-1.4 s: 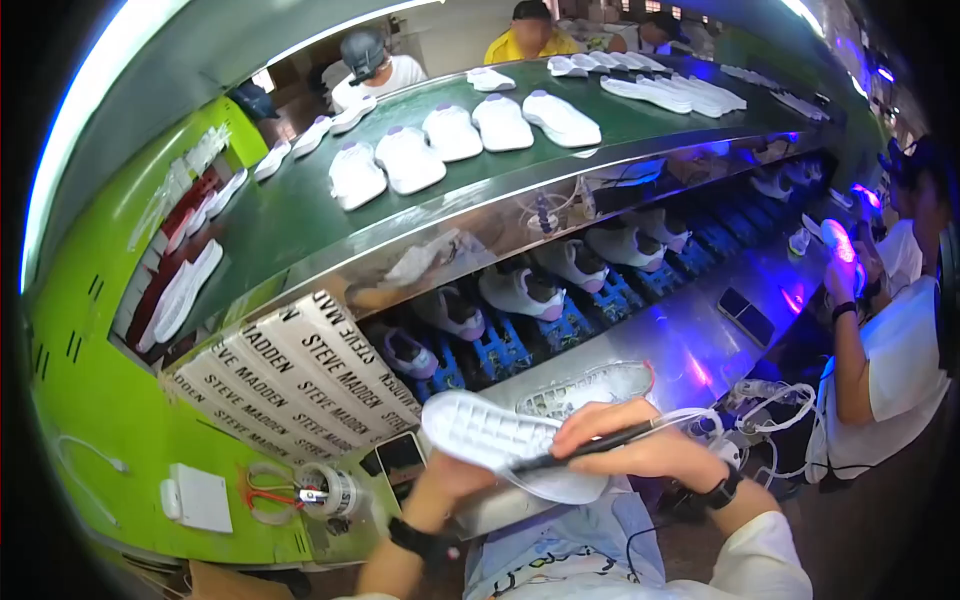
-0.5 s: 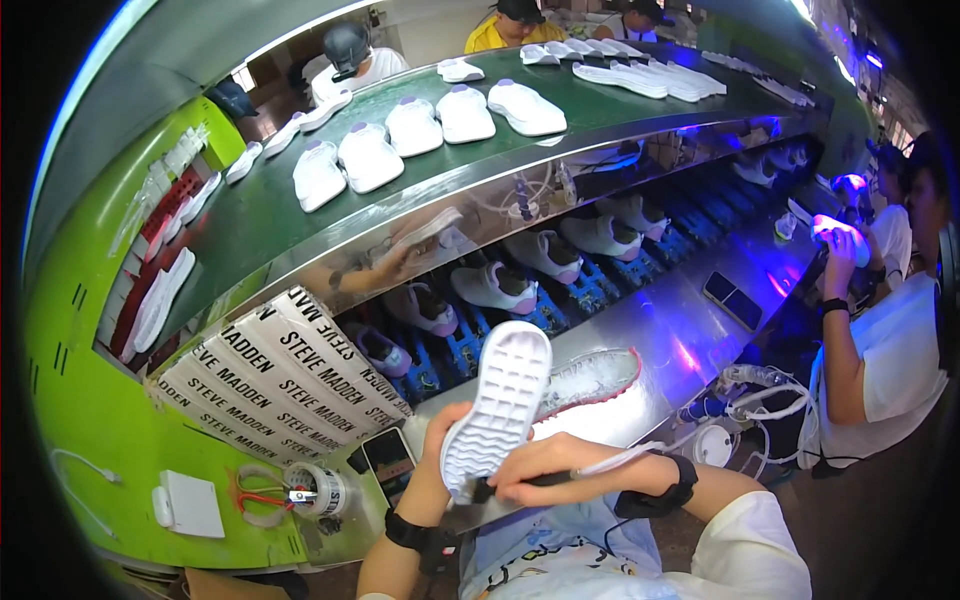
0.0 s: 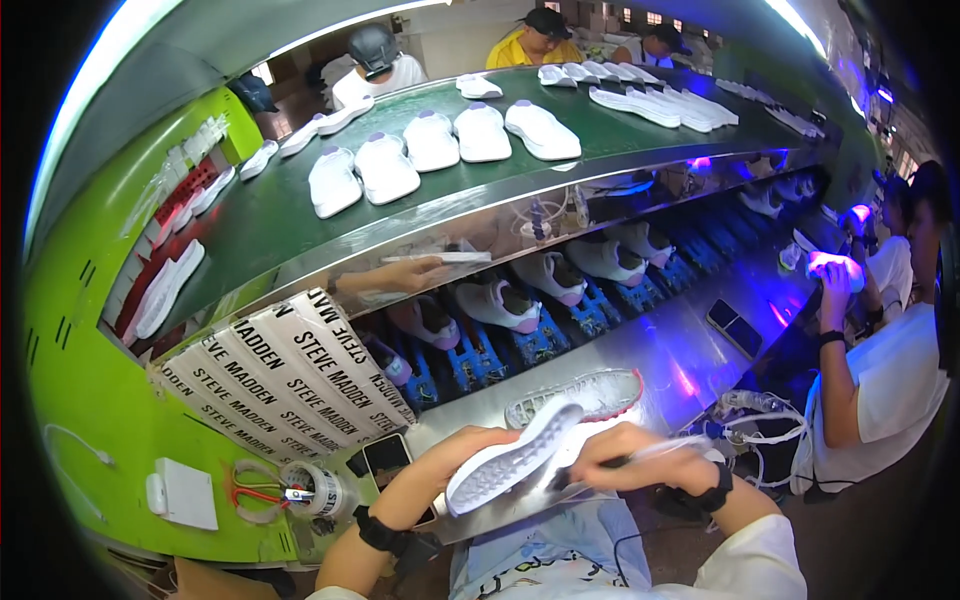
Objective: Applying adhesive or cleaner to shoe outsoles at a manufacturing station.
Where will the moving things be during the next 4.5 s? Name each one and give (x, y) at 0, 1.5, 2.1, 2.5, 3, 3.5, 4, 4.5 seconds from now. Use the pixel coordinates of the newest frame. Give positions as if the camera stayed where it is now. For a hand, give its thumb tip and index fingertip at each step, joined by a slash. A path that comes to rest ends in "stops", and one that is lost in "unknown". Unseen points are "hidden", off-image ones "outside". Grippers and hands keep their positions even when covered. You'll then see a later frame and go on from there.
black brush with feed tube: (607, 465) (533, 518) (601, 466) (545, 503) (587, 467) (636, 461) (661, 391) (660, 445)
white shoe sole: (518, 456) (183, 261) stops
white shoe sole: (333, 181) (490, 433) (520, 465) (510, 422) (545, 414) (581, 439) (211, 239) (211, 239)
white shoe sole: (386, 168) (386, 168) (386, 168) (386, 168) (386, 168) (386, 168) (386, 168) (481, 394)
left hand: (514, 435)/(530, 445) (455, 449)/(488, 432) (496, 422)/(536, 444) (475, 430)/(519, 405) (508, 414)/(555, 409) (567, 419)/(579, 437) (354, 157)/(347, 173) (442, 417)/(461, 381)
right hand: (582, 479)/(573, 479) (525, 517)/(509, 505) (597, 489)/(580, 483) (530, 516)/(513, 502) (568, 481)/(557, 489) (620, 480)/(612, 479) (650, 415)/(650, 387) (657, 464)/(650, 442)

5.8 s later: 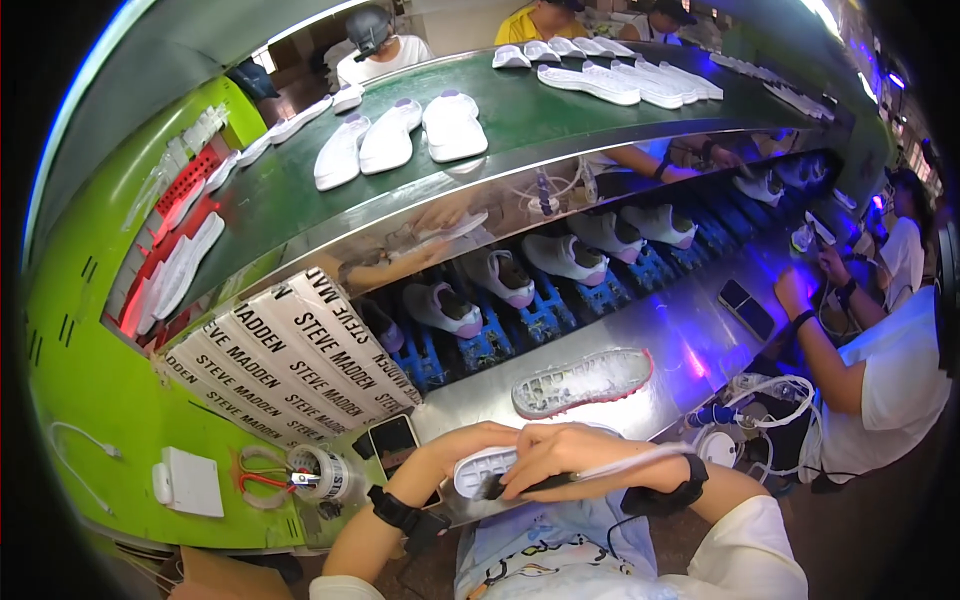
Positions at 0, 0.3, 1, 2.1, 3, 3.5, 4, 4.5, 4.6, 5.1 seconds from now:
black brush with feed tube: (547, 481) (560, 440) (567, 459) (652, 395) (657, 381) (606, 449) (606, 465) (625, 430) (621, 395) (629, 452)
white shoe sole: (495, 471) (505, 415) (513, 402) (197, 241) stops
white shoe sole: (341, 153) (341, 153) (341, 153) (341, 153) (234, 296) (552, 419) (586, 408) (567, 394) (570, 393) (577, 387)
left hand: (517, 436)/(533, 449) (460, 412)/(506, 394) (475, 397)/(530, 384) (313, 160)/(307, 173) (237, 357)/(227, 326) (505, 434)/(544, 416) (547, 406)/(570, 398) (528, 402)/(565, 373) (525, 405)/(561, 375) (526, 389)/(575, 372)
right hand: (540, 503)/(522, 503) (559, 451)/(544, 436) (545, 478)/(534, 485) (638, 419)/(639, 397) (661, 403)/(657, 371) (581, 458)/(574, 439) (600, 482)/(579, 477) (618, 436)/(606, 419) (603, 424)/(595, 403) (610, 460)/(596, 466)

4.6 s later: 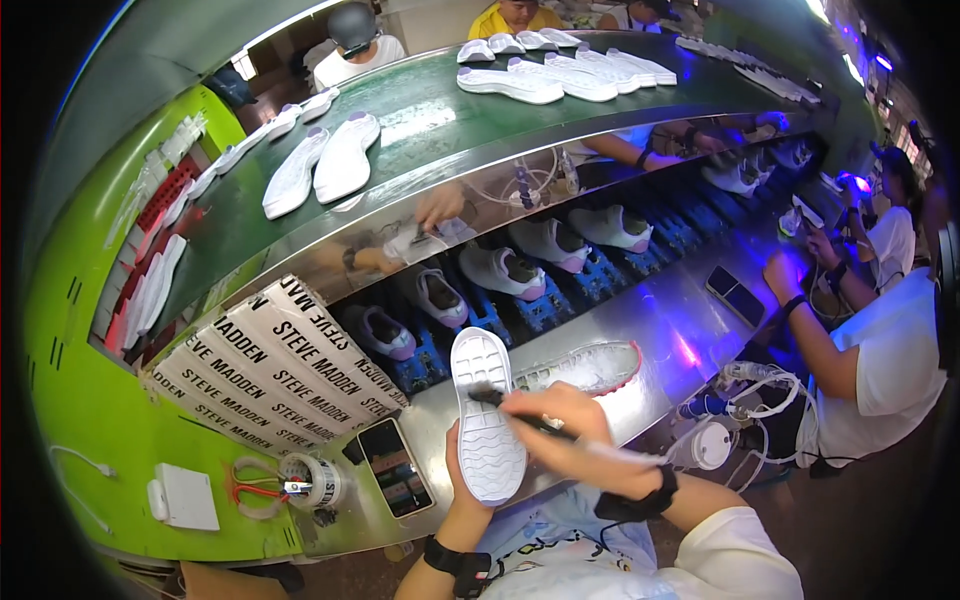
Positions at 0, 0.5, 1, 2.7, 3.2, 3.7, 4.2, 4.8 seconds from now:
black brush with feed tube: (534, 420) (544, 476) (598, 461) (550, 467) (615, 465) (582, 446) (600, 460) (690, 373)
white shoe sole: (486, 415) (485, 412) (535, 434) (180, 252) stops
white shoe sole: (294, 172) (294, 172) (294, 172) (487, 411) (533, 458) (507, 403) (549, 394) (526, 382)
left hand: (453, 423)/(490, 393) (449, 408)/(501, 391) (524, 412)/(543, 424) (449, 427)/(490, 410) (519, 410)/(547, 426) (477, 408)/(516, 375) (513, 393)/(562, 383) (486, 352)/(523, 356)
right hand: (515, 448)/(507, 428) (521, 484)/(511, 488) (569, 483)/(559, 483) (540, 483)/(520, 469) (612, 473)/(593, 471) (543, 481)/(528, 466) (582, 470)/(571, 474) (684, 376)/(674, 391)

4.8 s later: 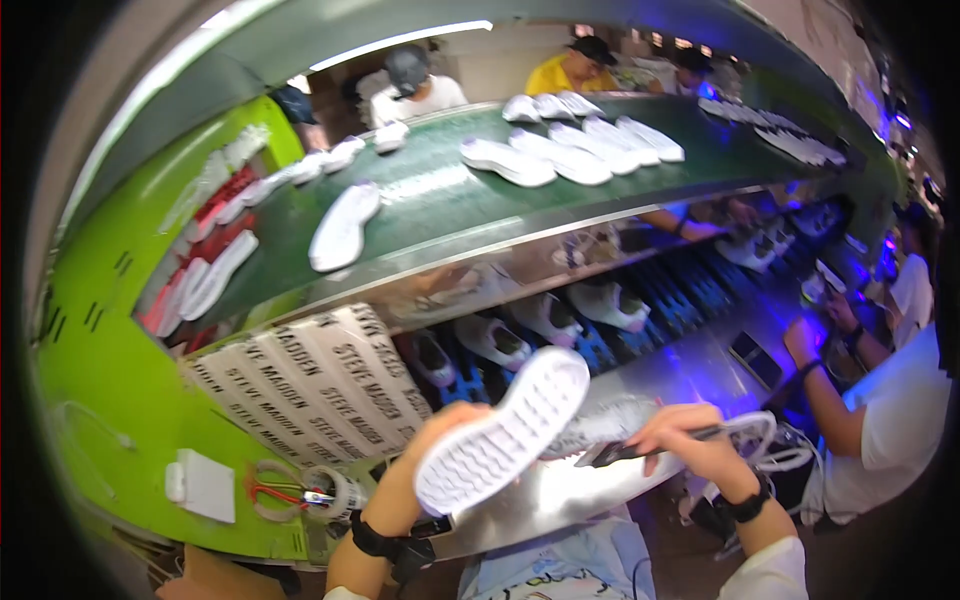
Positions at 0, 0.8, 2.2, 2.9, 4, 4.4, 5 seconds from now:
black brush with feed tube: (657, 444) (675, 427) (622, 458) (615, 488) (736, 406) (705, 407) (756, 383)
white shoe sole: (502, 432) (295, 227) stops
white shoe sole: (343, 226) (496, 358) (564, 444) (569, 429) (373, 222) (330, 220) (330, 220)
white shoe sole: (507, 162) (507, 162) (507, 162) (507, 162) (507, 162) (504, 162) (545, 253)
left hand: (476, 402)/(510, 410) (442, 392)/(449, 347) (526, 445)/(562, 426) (531, 424)/(575, 409) (432, 244)/(472, 230) (489, 155)/(476, 171) (520, 271)/(518, 250)
right hand: (650, 447)/(640, 459) (674, 451)/(675, 427) (613, 490)/(599, 476) (595, 487)/(587, 502) (737, 415)/(720, 414) (703, 420)/(699, 398) (751, 407)/(745, 380)

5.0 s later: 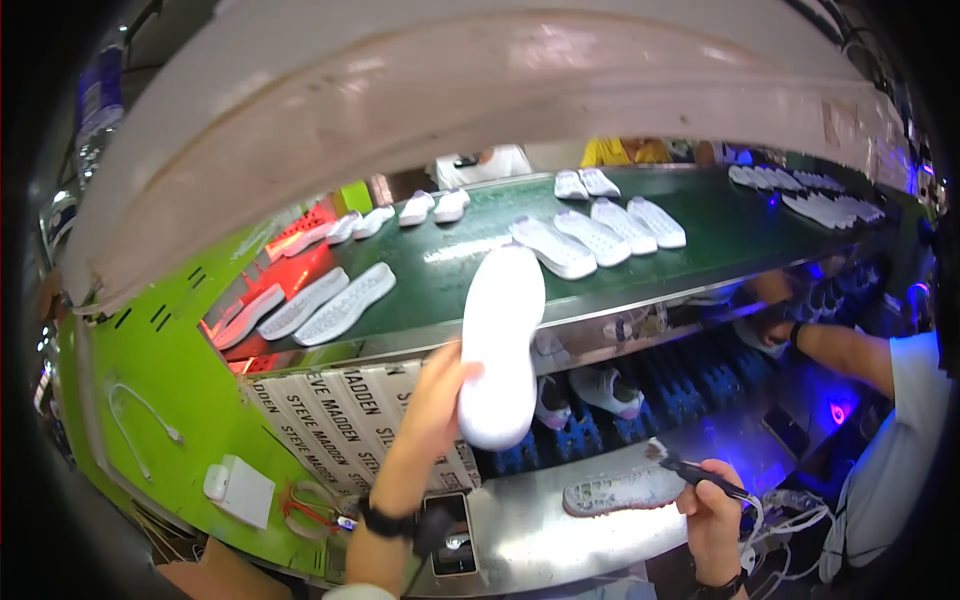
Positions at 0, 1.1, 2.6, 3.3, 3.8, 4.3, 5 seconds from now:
black brush with feed tube: (699, 474) (605, 563) (690, 521) (710, 471) (741, 438) (644, 512) (696, 538)
white shoe sole: (499, 348) (554, 549) (620, 506) (411, 275) stops
white shoe sole: (552, 247) (552, 247) (552, 247) (525, 248) (545, 311) (596, 510) (606, 538)
left hand: (473, 363)/(482, 342) (573, 519)/(585, 535) (615, 492)/(624, 501) (500, 238)/(494, 250) (514, 329)/(505, 301) (553, 518)/(589, 511) (614, 503)/(617, 529)
right hand: (689, 497)/(688, 471) (601, 574)/(582, 570) (674, 532)/(665, 535) (698, 488)/(709, 463) (748, 449)/(744, 431) (631, 516)/(623, 503) (684, 547)/(670, 546)

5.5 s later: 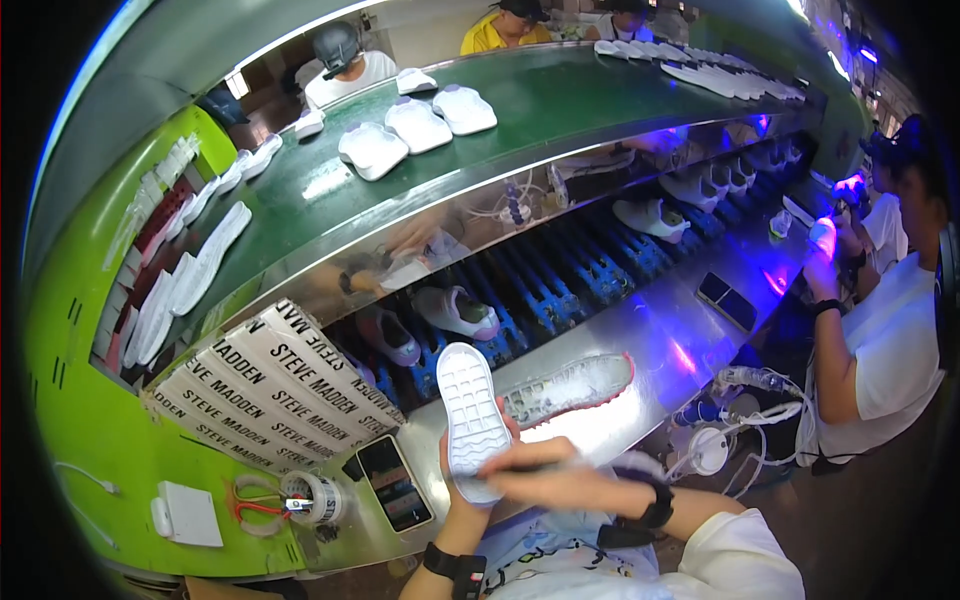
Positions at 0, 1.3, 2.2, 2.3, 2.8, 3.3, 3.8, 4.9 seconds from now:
black brush with feed tube: (525, 471) (659, 377) (546, 475) (541, 479) (567, 452) (592, 420) (567, 477) (683, 392)
white shoe sole: (473, 420) (286, 236) (236, 213) stops
white shoe sole: (372, 150) (372, 150) (511, 437) (509, 433) (546, 406) (522, 405) (506, 403) (559, 424)
left hand: (448, 428)/(482, 397) (321, 277)/(357, 248) (470, 446)/(506, 425) (473, 445)/(508, 424) (510, 403)/(540, 403) (502, 413)/(534, 386) (472, 406)/(518, 377) (550, 395)/(570, 406)
right hand: (498, 483)/(487, 465) (679, 365)/(656, 380) (543, 469)/(527, 448) (544, 477)/(526, 456) (564, 485)/(535, 477) (590, 449)/(571, 436) (546, 469)/(534, 468) (659, 398)/(647, 407)

